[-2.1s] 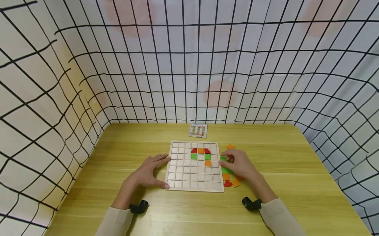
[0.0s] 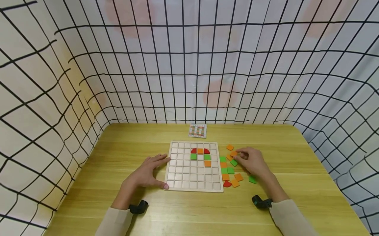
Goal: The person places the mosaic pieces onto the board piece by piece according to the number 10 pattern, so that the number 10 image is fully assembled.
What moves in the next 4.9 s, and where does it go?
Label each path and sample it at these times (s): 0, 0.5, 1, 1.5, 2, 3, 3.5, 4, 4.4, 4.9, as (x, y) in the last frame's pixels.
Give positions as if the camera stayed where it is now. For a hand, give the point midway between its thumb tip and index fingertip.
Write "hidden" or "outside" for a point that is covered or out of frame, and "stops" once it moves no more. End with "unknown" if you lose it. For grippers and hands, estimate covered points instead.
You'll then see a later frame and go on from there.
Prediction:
orange square tile: (234, 154) (215, 157) (199, 161) (194, 162) stops
right hand: (237, 155) (218, 159) (202, 163) (198, 163) (197, 163) (207, 162) (227, 160) (238, 163) (243, 165) (242, 165)

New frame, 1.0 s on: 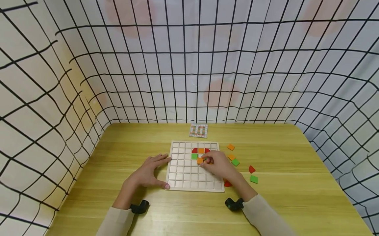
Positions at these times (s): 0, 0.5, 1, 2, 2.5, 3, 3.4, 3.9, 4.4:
right hand: (203, 162) (199, 162) (198, 163) (208, 162) (228, 160) (239, 163) (244, 164) (243, 164) (237, 164)

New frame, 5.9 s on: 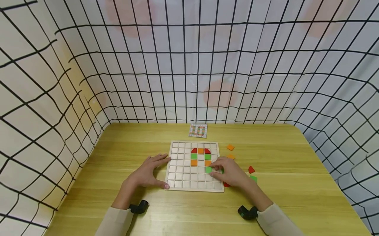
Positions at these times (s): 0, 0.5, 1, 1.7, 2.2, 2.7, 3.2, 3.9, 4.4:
green square tile: (253, 178) (253, 178) (253, 178) (253, 178) (254, 179) (253, 178) (243, 171) (224, 166) (205, 167)
right hand: (212, 170) (212, 170) (222, 169) (244, 173) (254, 180) (255, 179) (245, 172) (226, 168) (207, 167)

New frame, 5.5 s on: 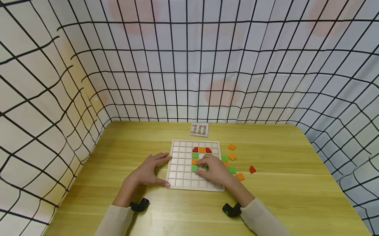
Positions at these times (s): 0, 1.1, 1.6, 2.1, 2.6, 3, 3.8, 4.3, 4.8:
red quarter-circle tile: (252, 170) (252, 170) (252, 170) (252, 170) (252, 170) (251, 169) (248, 167) (235, 166) (216, 169)
right hand: (198, 169) (215, 166) (229, 165) (240, 165) (252, 169) (253, 170) (249, 169) (236, 169) (218, 171)

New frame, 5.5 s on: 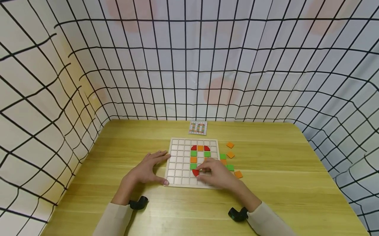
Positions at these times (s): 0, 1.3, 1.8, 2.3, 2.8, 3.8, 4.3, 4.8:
orange square tile: (230, 145) (230, 145) (230, 144) (231, 144) (230, 144) (231, 144) (227, 150) (213, 161)
right hand: (199, 174) (203, 169) (221, 155) (231, 145) (233, 146) (234, 146) (230, 151) (216, 162)

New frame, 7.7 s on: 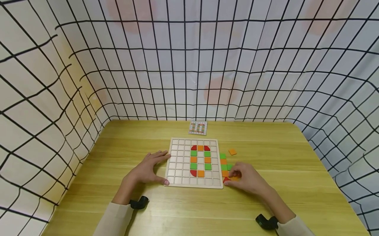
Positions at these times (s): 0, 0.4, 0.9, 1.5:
red quarter-circle tile: (227, 180) (228, 179) (227, 178) (224, 173)

